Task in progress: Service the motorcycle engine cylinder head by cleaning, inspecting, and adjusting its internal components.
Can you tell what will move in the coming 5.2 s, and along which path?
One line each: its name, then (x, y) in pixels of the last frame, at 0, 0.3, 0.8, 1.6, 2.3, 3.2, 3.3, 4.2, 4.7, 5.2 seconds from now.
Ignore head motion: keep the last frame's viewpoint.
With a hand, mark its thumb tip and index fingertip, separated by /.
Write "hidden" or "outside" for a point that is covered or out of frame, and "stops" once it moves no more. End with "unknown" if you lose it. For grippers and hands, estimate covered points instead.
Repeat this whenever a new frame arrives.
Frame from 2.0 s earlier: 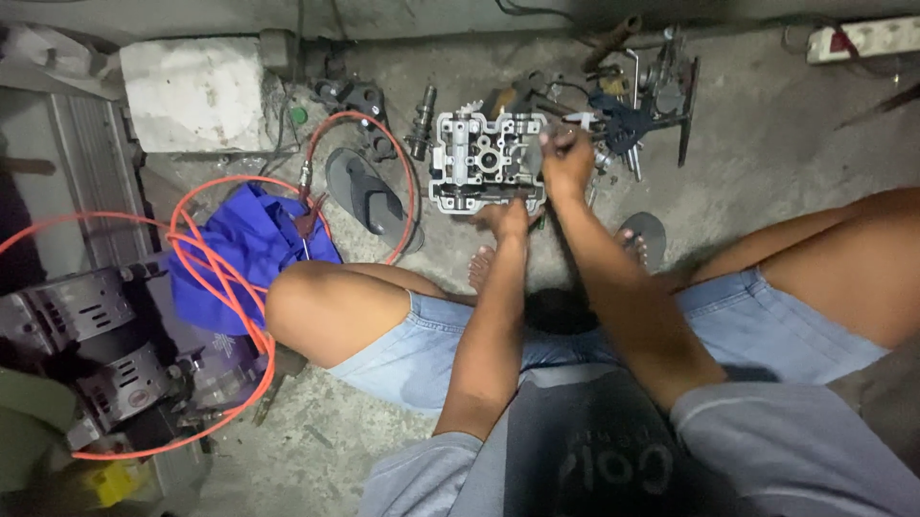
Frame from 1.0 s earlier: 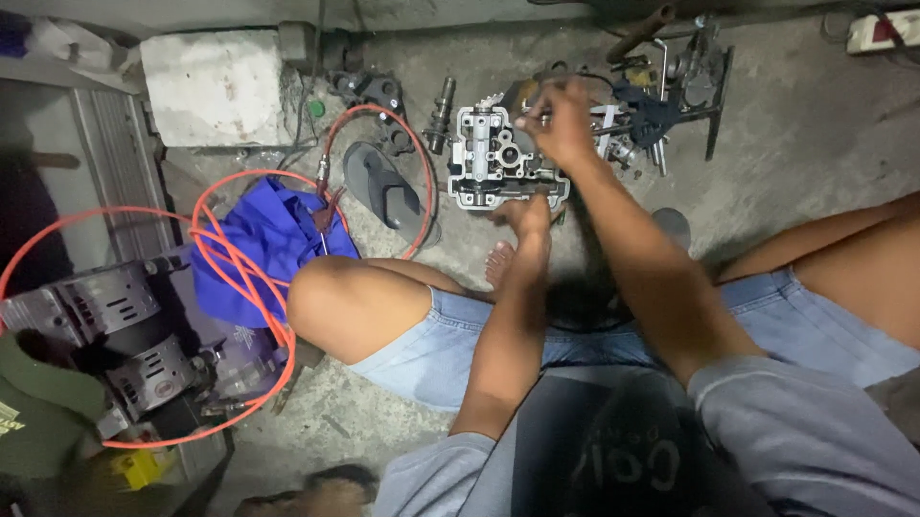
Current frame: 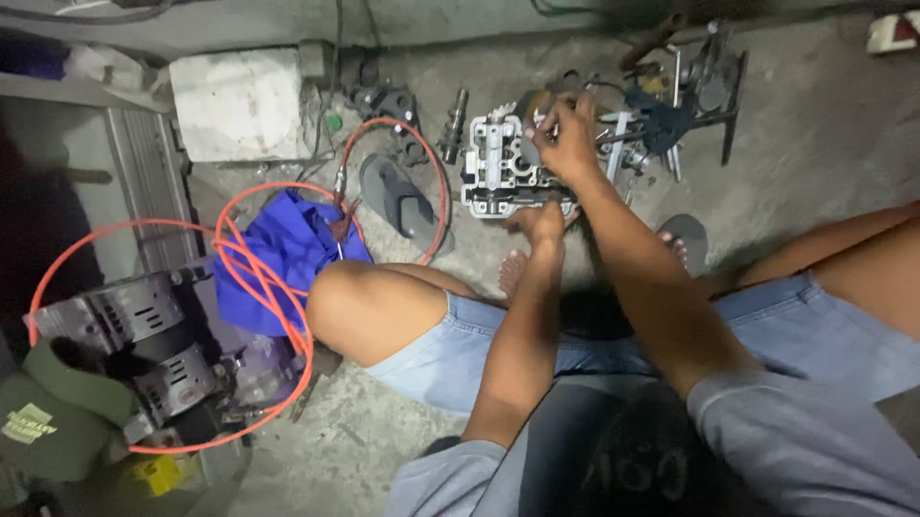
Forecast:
silver engine cylinder head: (519, 167) (521, 169) (524, 169) (518, 179) (530, 182) (525, 183) (530, 188) (528, 191) (531, 192) (536, 199)
left hand: (558, 196)/(511, 218) (560, 198)/(517, 212) (561, 206)/(510, 227) (552, 212)/(507, 239) (521, 256)/(543, 218) (563, 218)/(517, 232) (561, 221)/(518, 236) (481, 251)/(483, 245) (482, 238)/(489, 231) (478, 239)/(494, 230)
right hand: (532, 132)/(545, 130) (538, 123)/(552, 122) (541, 129)/(557, 129) (540, 137)/(555, 129) (525, 131)/(520, 117) (512, 136)/(526, 129) (523, 141)/(535, 135) (521, 142)/(531, 126) (523, 150)/(538, 146) (530, 148)/(540, 146)

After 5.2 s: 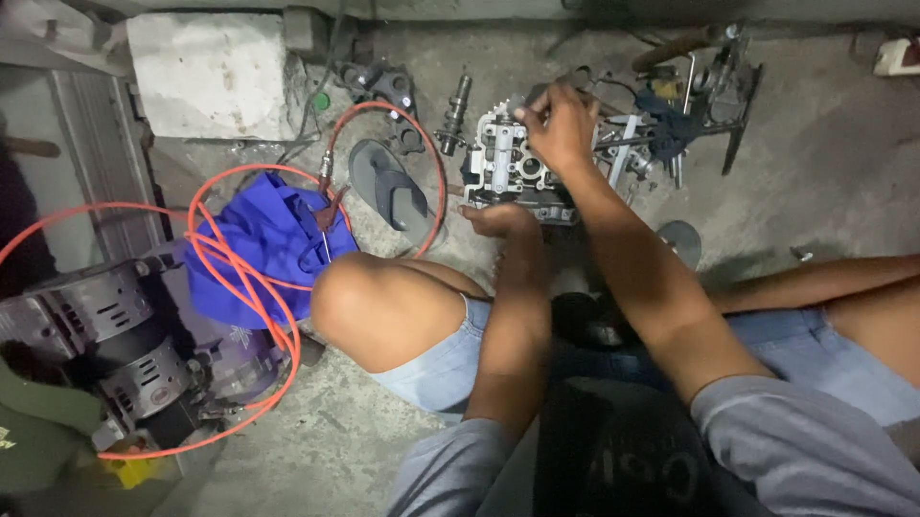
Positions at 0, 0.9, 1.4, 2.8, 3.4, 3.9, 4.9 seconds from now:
silver engine cylinder head: (525, 172) (518, 170) (517, 172) (508, 151) (491, 138) (494, 129) (473, 144)
piece of grey sandpaper: (532, 109) (522, 106) (527, 117) (563, 158) (547, 145) (560, 132) (515, 152)
left hand: (463, 211)/(479, 202) (454, 212)/(482, 202) (457, 212)/(473, 199) (488, 179)/(491, 205) (489, 169)/(493, 181) (499, 155)/(498, 175) (507, 140)/(486, 130)
right hand: (524, 116)/(535, 115) (511, 114)/(529, 112) (517, 119)/(538, 120) (564, 153)/(578, 154) (550, 138)/(566, 145) (556, 132)/(570, 123) (542, 164)/(553, 137)

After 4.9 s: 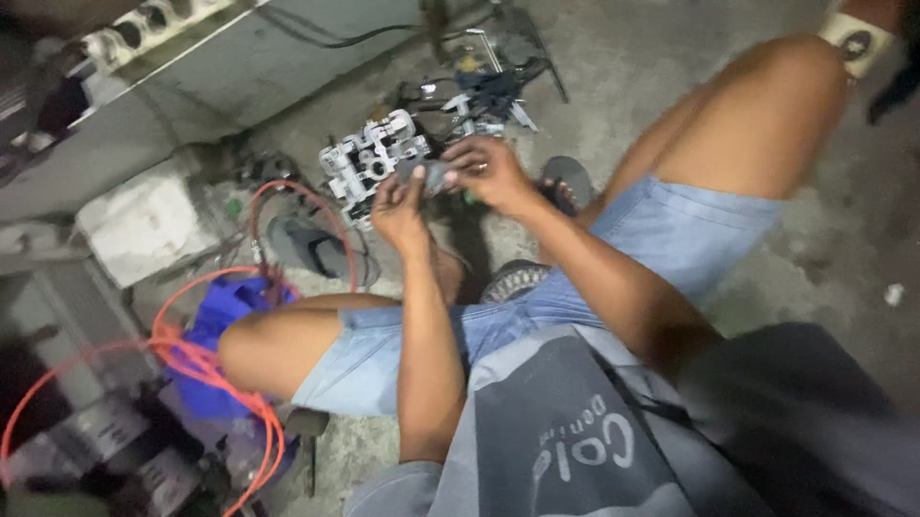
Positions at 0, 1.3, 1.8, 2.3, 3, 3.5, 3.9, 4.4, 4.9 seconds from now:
piece of grey sandpaper: (428, 177) (453, 165) (458, 159) (490, 209) (488, 206) (487, 199) (493, 178) (518, 226) (520, 228)
left hand: (420, 172)/(404, 173) (430, 177)/(408, 165) (438, 180)/(429, 170) (436, 224)/(451, 228) (447, 219)/(431, 199) (447, 232)/(398, 185) (426, 226)/(401, 176) (457, 245)/(428, 197) (457, 249)/(419, 198)
right hand: (448, 174)/(446, 151) (478, 154)/(477, 136) (479, 148)/(482, 122) (514, 163)/(517, 140) (528, 182)/(547, 149) (538, 163)/(573, 107) (546, 157)/(586, 105) (566, 229)/(575, 211) (561, 231)/(580, 214)

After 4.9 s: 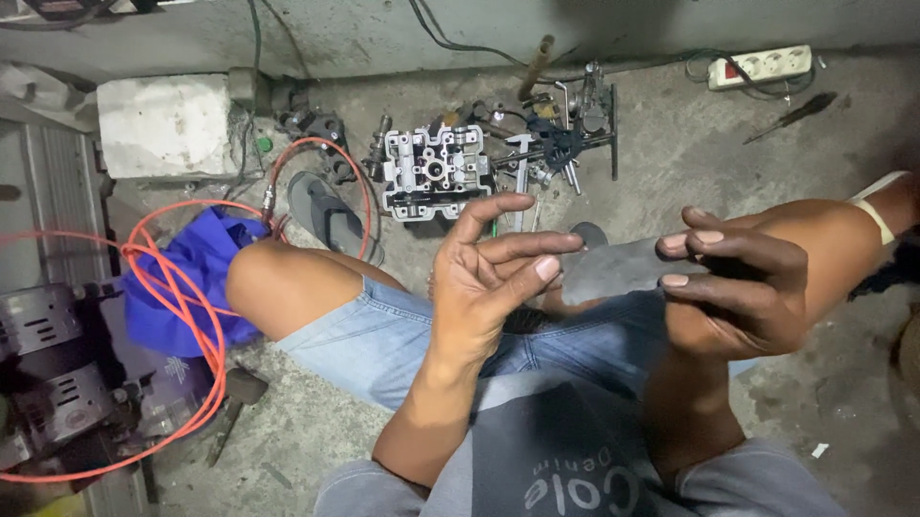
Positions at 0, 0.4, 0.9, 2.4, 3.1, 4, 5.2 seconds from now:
silver engine cylinder head: (436, 172) (436, 172) (436, 172) (470, 203) (471, 203) (473, 203) (480, 210)
piece of grey sandpaper: (615, 269) (617, 267) (540, 209) (507, 187) (524, 192) (523, 182) (526, 183)
left hand: (556, 266)/(531, 206) (548, 262)/(544, 205) (521, 218)/(514, 200) (411, 238)/(424, 237) (422, 239)/(429, 242) (416, 242)/(426, 237) (435, 249)/(431, 250)
right hand: (659, 286)/(681, 277) (657, 311)/(683, 279) (533, 219)/(532, 192) (507, 178)/(517, 174) (511, 189)/(519, 180) (508, 178)/(522, 178) (514, 181)/(536, 184)

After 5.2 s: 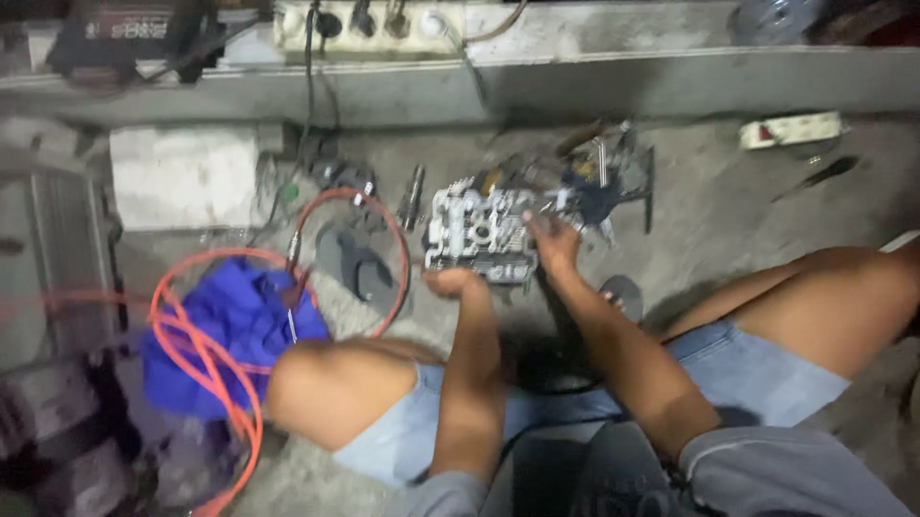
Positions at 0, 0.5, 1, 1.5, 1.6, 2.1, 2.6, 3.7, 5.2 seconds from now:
piece of grey sandpaper: (538, 221) (534, 216) (540, 206) (536, 217) (535, 210) (536, 200) (541, 205) (534, 215) (492, 218)
left hand: (435, 277)/(431, 277) (418, 281)/(429, 274) (423, 279)/(428, 273) (431, 273)/(431, 273) (430, 275)/(431, 275) (422, 287)/(437, 275) (437, 280)/(435, 282) (415, 288)/(427, 279) (417, 292)/(425, 286)
right hand: (526, 220)/(547, 221) (526, 220)/(538, 225) (536, 212)/(550, 209) (535, 220)/(551, 222) (534, 212)/(547, 214) (532, 203)/(542, 211) (531, 206)/(542, 214) (529, 219)/(542, 226) (481, 224)/(497, 201)

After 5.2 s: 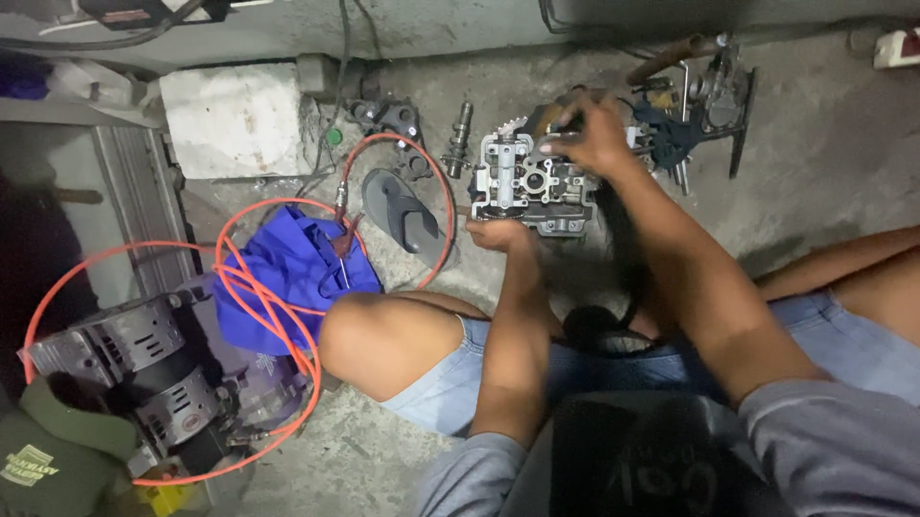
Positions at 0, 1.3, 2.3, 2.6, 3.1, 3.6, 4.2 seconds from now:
silver engine cylinder head: (533, 185) (538, 163) (510, 138) (510, 138) (510, 138) (505, 138) (501, 151)
piece of grey sandpaper: (555, 142) (585, 90) (607, 132) (612, 137) (626, 153) (566, 136) (562, 146)
left hand: (468, 226)/(476, 221) (464, 204)/(478, 200) (577, 180)/(551, 136) (572, 184)/(551, 127) (588, 183)/(555, 131) (542, 180)/(502, 200) (543, 181)/(512, 176)
right hand: (542, 150)/(562, 121) (586, 96)/(589, 91) (617, 140)/(624, 127) (622, 150)/(626, 137) (627, 158)/(629, 147) (569, 134)/(583, 130) (560, 140)/(576, 144)

